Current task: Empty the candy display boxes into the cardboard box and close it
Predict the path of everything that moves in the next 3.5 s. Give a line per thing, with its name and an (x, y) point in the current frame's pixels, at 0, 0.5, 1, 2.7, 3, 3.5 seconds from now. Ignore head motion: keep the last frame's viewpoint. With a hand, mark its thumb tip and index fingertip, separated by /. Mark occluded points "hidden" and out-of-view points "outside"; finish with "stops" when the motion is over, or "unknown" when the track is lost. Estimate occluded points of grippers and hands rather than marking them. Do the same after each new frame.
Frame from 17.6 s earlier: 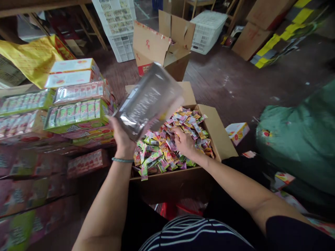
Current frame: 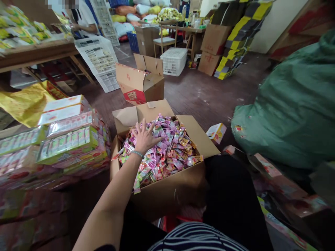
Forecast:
left hand: (161, 138)/(152, 124) (134, 162)/(132, 157) (148, 176)/(145, 162) (128, 149)/(122, 144) (144, 148)/(136, 139) (153, 157)/(145, 149)

